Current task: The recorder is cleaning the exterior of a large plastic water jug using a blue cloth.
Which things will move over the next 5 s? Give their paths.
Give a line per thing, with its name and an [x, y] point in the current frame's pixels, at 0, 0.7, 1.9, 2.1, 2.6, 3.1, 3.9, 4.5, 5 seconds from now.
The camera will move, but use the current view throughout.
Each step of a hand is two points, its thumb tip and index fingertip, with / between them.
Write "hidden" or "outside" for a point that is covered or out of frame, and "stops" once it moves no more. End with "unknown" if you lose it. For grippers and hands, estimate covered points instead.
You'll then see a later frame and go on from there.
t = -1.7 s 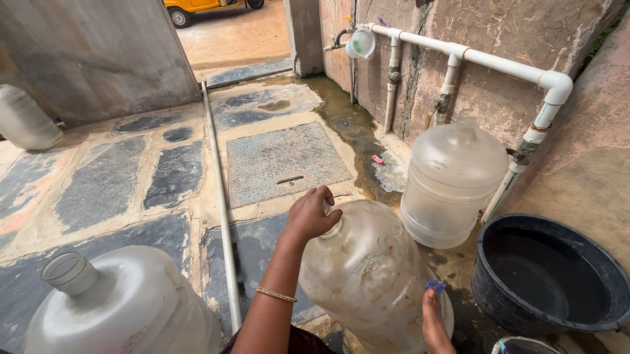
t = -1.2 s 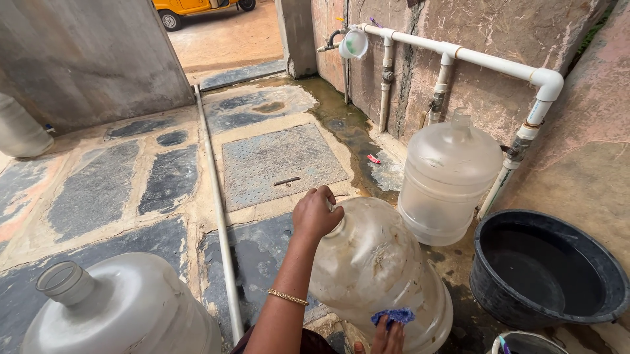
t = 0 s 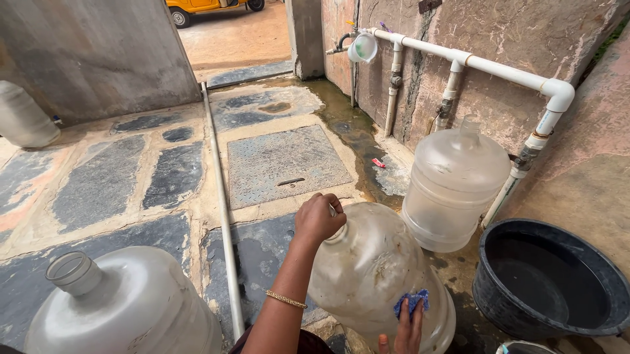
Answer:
blue scrubbing cloth: [411, 303] [418, 282] [425, 282] [428, 284] [433, 285] [431, 283] [444, 298] [433, 289] [429, 292]
left hand: [339, 217]/[338, 212] [339, 219]/[339, 213] [339, 219]/[343, 214] [342, 221]/[348, 214] [350, 217]/[354, 212] [351, 217]/[353, 213] [366, 218]/[360, 212] [374, 222]/[363, 217] [387, 224]/[367, 219]
right hand: [386, 328]/[408, 299] [389, 316]/[416, 284] [399, 315]/[424, 286] [399, 315]/[427, 287] [402, 315]/[431, 290] [404, 313]/[431, 286] [462, 303]/[435, 285] [440, 300]/[439, 289] [411, 321]/[433, 290]

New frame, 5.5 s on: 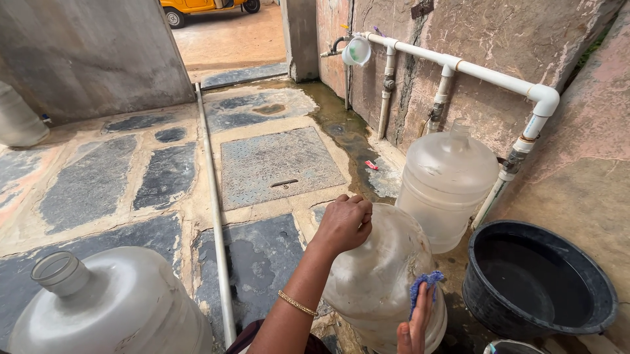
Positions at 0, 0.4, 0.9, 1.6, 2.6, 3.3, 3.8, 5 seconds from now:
large stained translucent water jug: [380, 279] [378, 279] [377, 274] [368, 281] [376, 278] [371, 287] [374, 287] [393, 260]
blue scrubbing cloth: [423, 288] [438, 301] [428, 298] [440, 329] [405, 235] [368, 205] [383, 215] [395, 243]
left hand: [365, 222]/[363, 221] [378, 229]/[360, 223] [369, 224]/[361, 223] [339, 216]/[332, 215] [344, 216]/[336, 214] [355, 213]/[348, 212] [363, 224]/[352, 212] [383, 220]/[374, 202]
right hand: [406, 317]/[429, 286] [414, 317]/[435, 292] [418, 310]/[430, 284] [420, 324]/[436, 318] [415, 253]/[404, 232] [365, 215]/[361, 216] [378, 229]/[374, 218] [492, 213]/[490, 227]

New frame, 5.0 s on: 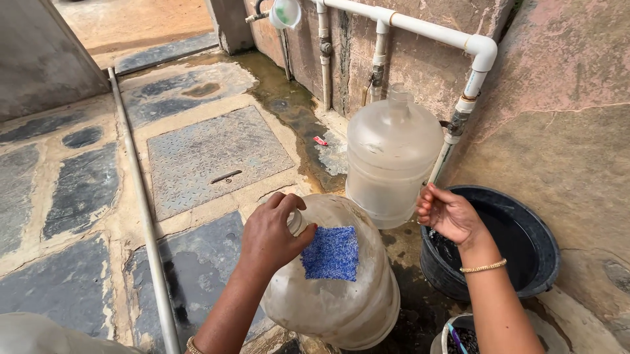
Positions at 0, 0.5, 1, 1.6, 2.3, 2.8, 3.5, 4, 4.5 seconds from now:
large stained translucent water jug: [330, 273] [314, 276] [315, 290] [311, 292] [315, 288] [312, 291] [308, 287] [306, 288] [317, 298]
blue scrubbing cloth: [330, 253] [325, 288] [311, 309] [359, 279] [336, 324] [338, 322] [388, 286] [389, 294] [389, 297]
left hand: [313, 228]/[300, 209] [300, 227]/[290, 219] [288, 236]/[282, 229] [272, 241]/[270, 233] [267, 238]/[265, 233] [258, 239]/[258, 233] [248, 239]/[245, 235] [246, 242]/[245, 238] [261, 237]/[255, 231]
right hand: [433, 188]/[432, 203] [319, 304]/[318, 266] [307, 327]/[308, 292] [356, 297]/[358, 262] [338, 338]/[362, 302] [347, 331]/[365, 297] [388, 296]/[392, 278] [385, 302]/[393, 283] [414, 313]/[400, 311]

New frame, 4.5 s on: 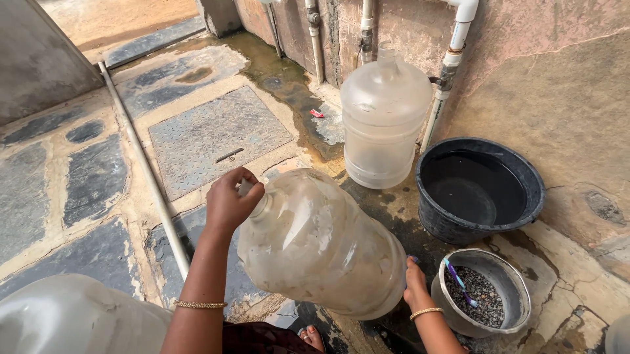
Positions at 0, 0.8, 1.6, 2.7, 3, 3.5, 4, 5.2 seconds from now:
large stained translucent water jug: [319, 246] [316, 243] [313, 247] [318, 235] [318, 234] [320, 232] [322, 234] [315, 232]
blue scrubbing cloth: [384, 239] [382, 241] [319, 184] [337, 232] [333, 256] [341, 248] [345, 234] [360, 214]
left hand: [260, 187]/[254, 184] [263, 186]/[255, 183] [292, 189]/[281, 177] [278, 179]/[270, 171] [274, 181]/[265, 174] [268, 181]/[256, 177] [261, 186]/[251, 180] [253, 190]/[239, 181]
right hand: [410, 254]/[399, 257] [377, 250]/[390, 239] [313, 199]/[315, 177] [330, 248]/[331, 220] [331, 261]/[351, 231] [347, 252]/[364, 226] [352, 241]/[362, 215] [366, 226]/[362, 211]

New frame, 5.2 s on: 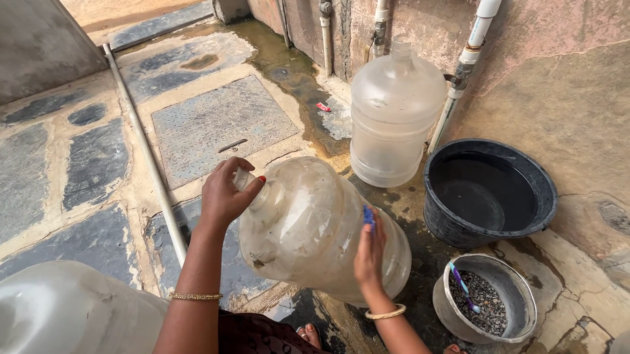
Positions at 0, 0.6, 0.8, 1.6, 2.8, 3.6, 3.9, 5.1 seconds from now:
large stained translucent water jug: [320, 231] [322, 236] [325, 229] [330, 248] [326, 253] [341, 248] [334, 254] [340, 239]
blue scrubbing cloth: [368, 217] [362, 226] [363, 262] [390, 227] [378, 207] [316, 222] [326, 174] [284, 237]
left hand: [262, 181]/[248, 171] [272, 180]/[258, 172] [270, 175]/[258, 167] [285, 186]/[277, 177] [294, 189]/[286, 181] [307, 171]/[302, 172] [300, 169]/[298, 170] [295, 156]/[291, 158]
right hand: [373, 231]/[371, 214] [361, 244]/[372, 221] [355, 272]/[376, 249] [404, 232]/[399, 232] [378, 219]/[376, 204] [271, 271]/[303, 216] [280, 234]/[314, 174] [267, 293]/[269, 254]

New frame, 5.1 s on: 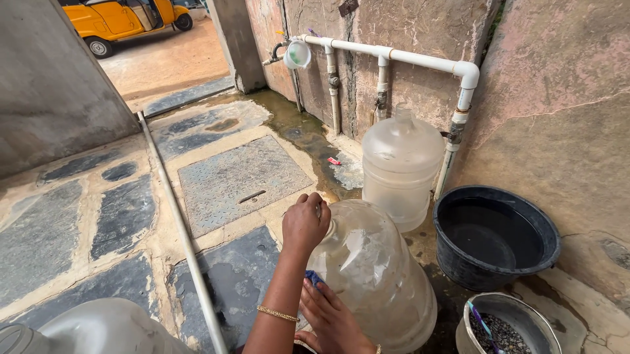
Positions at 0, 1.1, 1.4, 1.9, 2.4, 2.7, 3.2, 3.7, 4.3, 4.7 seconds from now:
large stained translucent water jug: [366, 277] [362, 274] [361, 271] [348, 269] [350, 279] [350, 278] [346, 278] [363, 273] [353, 280] [347, 279]
blue scrubbing cloth: [313, 279] [375, 292] [374, 316] [384, 310] [430, 343] [440, 318] [419, 294] [412, 294] [428, 345] [437, 302]
left hand: [322, 203]/[319, 206] [320, 204]/[316, 207] [314, 204]/[311, 207] [298, 210]/[292, 212] [298, 214]/[294, 215] [310, 225]/[288, 216] [302, 229]/[289, 221] [317, 225]/[304, 217] [312, 221]/[297, 217] [296, 231]/[282, 225]
right hand: [299, 335]/[301, 295] [365, 325]/[368, 296] [355, 351]/[372, 313] [365, 336]/[392, 308] [453, 317]/[428, 327] [453, 301]/[440, 304] [410, 296]/[422, 283] [394, 316]/[415, 286] [437, 318]/[423, 325] [426, 293]/[429, 289]

